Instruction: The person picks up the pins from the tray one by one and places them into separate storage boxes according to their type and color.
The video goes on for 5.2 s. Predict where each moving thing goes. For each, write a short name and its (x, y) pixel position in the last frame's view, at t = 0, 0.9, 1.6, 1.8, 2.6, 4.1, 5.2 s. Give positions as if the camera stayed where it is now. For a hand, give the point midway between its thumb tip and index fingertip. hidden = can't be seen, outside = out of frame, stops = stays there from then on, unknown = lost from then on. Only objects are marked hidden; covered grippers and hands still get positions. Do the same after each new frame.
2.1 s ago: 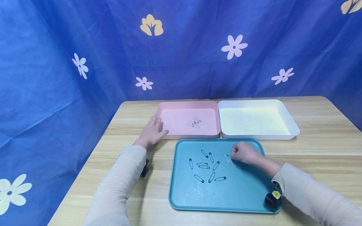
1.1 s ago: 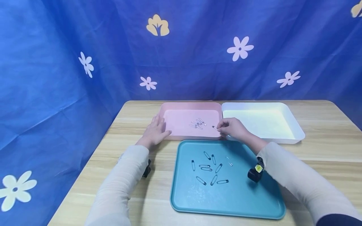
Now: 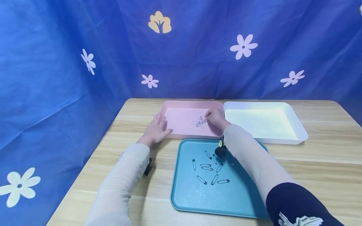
silver safety pin: (231, 162) (231, 162) (231, 162) (231, 162) (231, 162) (230, 159) (216, 131)
right hand: (198, 119) (199, 116) (205, 123) (207, 127) (218, 148) (224, 162) (208, 132)

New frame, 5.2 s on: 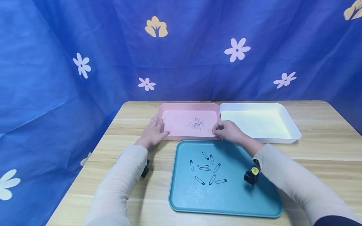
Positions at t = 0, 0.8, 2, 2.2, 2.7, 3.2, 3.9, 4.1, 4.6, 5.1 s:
silver safety pin: (212, 132) (195, 120) hidden hidden hidden hidden hidden hidden hidden hidden
right hand: (204, 133) (187, 118) (186, 118) (187, 118) (197, 117) (211, 117) (228, 124) (236, 126) (254, 127) (266, 128)

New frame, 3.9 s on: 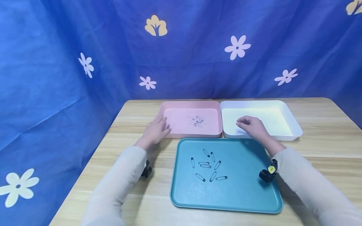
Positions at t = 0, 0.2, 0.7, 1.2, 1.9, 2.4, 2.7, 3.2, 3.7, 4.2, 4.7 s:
black safety pin: (193, 163) (193, 163) (193, 163) (193, 163) (193, 163) (193, 163) (192, 162) (192, 164) (194, 163) (201, 155) (220, 135)
left hand: (159, 123) (161, 125) (170, 136) (175, 140) (184, 155) (185, 161) (185, 162) (184, 163) (184, 161) (189, 154) (209, 137)
right hand: (228, 122) (236, 124) (254, 125) (266, 126) (278, 124) stops

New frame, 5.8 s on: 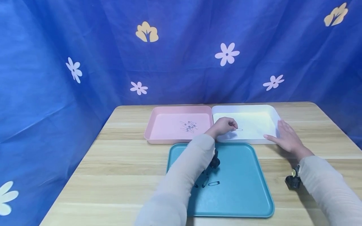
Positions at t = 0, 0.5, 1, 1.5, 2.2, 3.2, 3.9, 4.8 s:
black safety pin: (199, 158) (199, 158) (199, 158) (199, 158) (199, 158) (199, 158) (199, 159) (209, 146)
left hand: (227, 129) (228, 133) (227, 132) (226, 129) (210, 135) (190, 155) (188, 158) (197, 145)

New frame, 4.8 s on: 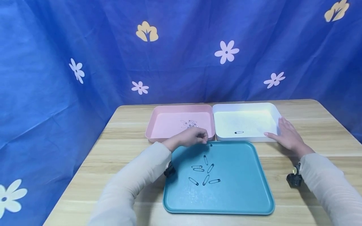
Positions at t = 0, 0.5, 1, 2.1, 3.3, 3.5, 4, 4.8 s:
black safety pin: (209, 144) (223, 132) (232, 125) (239, 128) stops
left hand: (197, 143) (210, 130) (220, 124) (227, 127) (224, 125) (221, 126) (212, 132) (194, 150)

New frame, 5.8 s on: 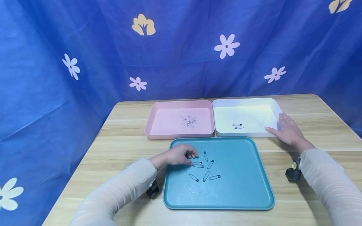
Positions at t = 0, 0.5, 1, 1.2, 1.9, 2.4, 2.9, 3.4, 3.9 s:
black safety pin: (197, 163) (198, 163) (198, 157) (201, 151) (220, 127) (231, 120) (236, 118) (236, 120) (237, 122)
left hand: (186, 161) (188, 163) (187, 157) (190, 150) (209, 127) (218, 121) (224, 118) stops

